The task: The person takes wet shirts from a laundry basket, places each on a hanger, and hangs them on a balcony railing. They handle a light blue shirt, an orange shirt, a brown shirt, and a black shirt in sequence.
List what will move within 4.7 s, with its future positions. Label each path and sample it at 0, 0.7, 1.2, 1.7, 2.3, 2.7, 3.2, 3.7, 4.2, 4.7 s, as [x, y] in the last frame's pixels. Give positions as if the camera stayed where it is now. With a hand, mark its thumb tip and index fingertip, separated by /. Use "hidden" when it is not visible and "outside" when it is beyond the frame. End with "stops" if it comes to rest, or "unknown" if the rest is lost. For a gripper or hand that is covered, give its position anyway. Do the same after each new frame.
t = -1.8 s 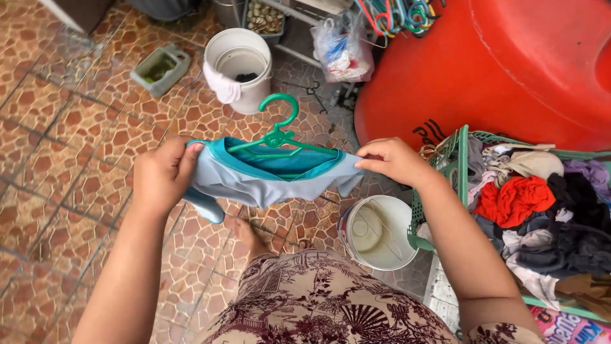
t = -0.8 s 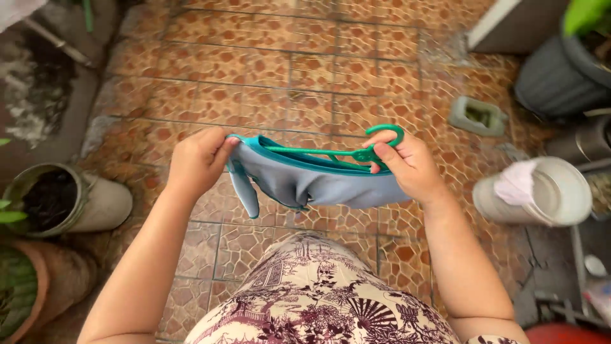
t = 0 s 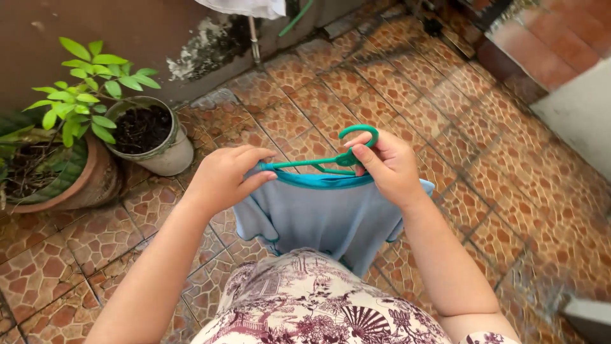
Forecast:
light blue shirt with teal collar: [325, 215] [214, 37] outside outside outside outside outside outside outside hidden
green plastic hanger: [347, 159] outside outside outside outside outside outside outside hidden hidden
left hand: [273, 173]/[274, 156] [191, 19]/[189, 20] outside outside outside outside outside outside outside [308, 159]/[334, 168]
right hand: [358, 146]/[347, 147] outside outside outside outside outside outside outside [284, 24]/[298, 6] [275, 237]/[300, 248]

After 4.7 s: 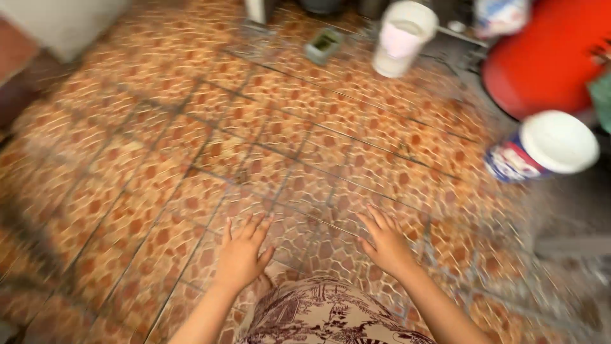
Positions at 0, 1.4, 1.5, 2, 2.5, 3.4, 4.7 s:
left hand: [273, 248]/[271, 217] [583, 100]/[582, 94] [577, 92]/[578, 86] outside outside outside outside
right hand: [359, 239]/[356, 213] outside outside outside outside outside outside

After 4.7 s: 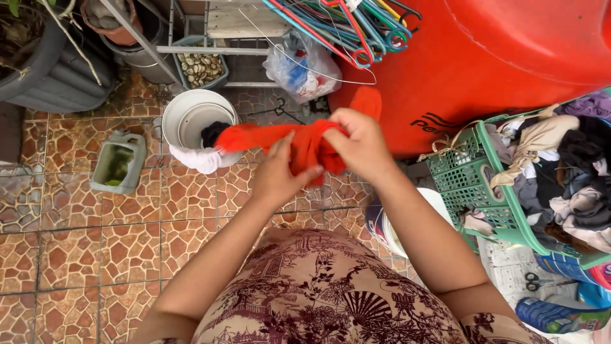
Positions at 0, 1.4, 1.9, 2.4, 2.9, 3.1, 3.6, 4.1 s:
orange shirt: [305, 145] [335, 154] [298, 181] [290, 161] [271, 112] [261, 98] [253, 69] [244, 36]
thin wire hanger: [315, 53] [315, 53] [315, 53] [315, 53] [315, 53] [314, 32] [393, 12] [380, 60]
left hand: [320, 172]/[295, 133] [284, 140]/[286, 133] [233, 195]/[241, 195] [253, 128]/[249, 131] [276, 90]/[270, 93] [257, 79]/[253, 84] [253, 27]/[248, 34] outside
right hand: [327, 130]/[325, 132] [392, 127]/[388, 112] [364, 152]/[357, 142] [362, 143]/[354, 136] [317, 28]/[321, 9] [310, 22]/[314, 19] outside/[384, 30] [384, 27]/[357, 49]

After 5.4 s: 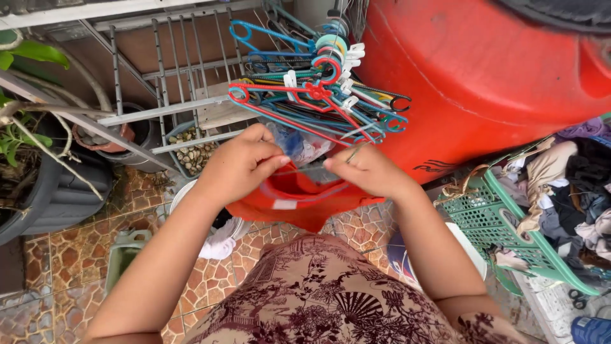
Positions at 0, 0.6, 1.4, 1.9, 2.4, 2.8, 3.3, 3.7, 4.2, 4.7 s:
orange shirt: [301, 203] [332, 197] [327, 197] [337, 207] [309, 199] [280, 206] [311, 228] [309, 274] outside outside
thin wire hanger: [344, 162] [399, 155] [402, 166] [374, 176] [285, 157] [334, 187] [334, 194] [309, 247] outside outside
left hand: [284, 161]/[281, 162] [269, 186]/[268, 183] [295, 166]/[293, 142] [296, 182]/[289, 181] [224, 170]/[209, 179] [244, 188]/[233, 186] [243, 261]/[218, 228] outside outside outside
right hand: [331, 164]/[349, 180] [384, 154]/[400, 174] [388, 162]/[398, 183] [363, 175]/[372, 188] [414, 194]/[413, 186] [325, 191]/[311, 169] [325, 196]/[327, 202] [307, 263]/[290, 251] outside outside

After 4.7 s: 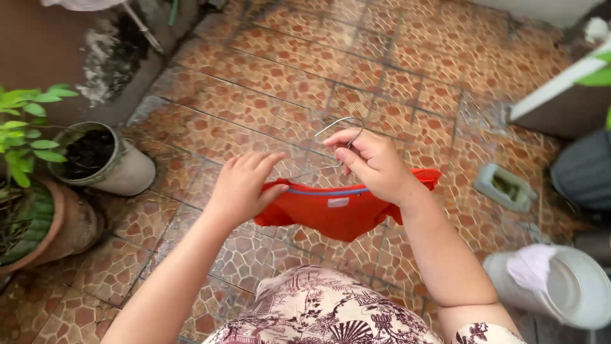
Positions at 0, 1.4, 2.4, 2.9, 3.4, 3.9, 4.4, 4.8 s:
orange shirt: [339, 212] outside outside outside outside outside stops
thin wire hanger: [346, 155] outside outside outside outside outside stops
left hand: [282, 188]/[283, 154] outside outside outside outside outside outside outside
right hand: [340, 147]/[326, 140] outside outside outside outside outside outside outside

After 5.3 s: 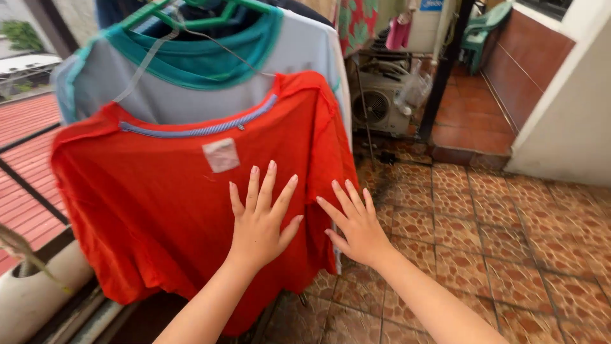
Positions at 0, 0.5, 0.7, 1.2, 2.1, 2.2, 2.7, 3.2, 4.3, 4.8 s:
left hand: [299, 215]/[297, 178] outside outside outside unknown
right hand: [326, 230]/[317, 199] outside outside unknown

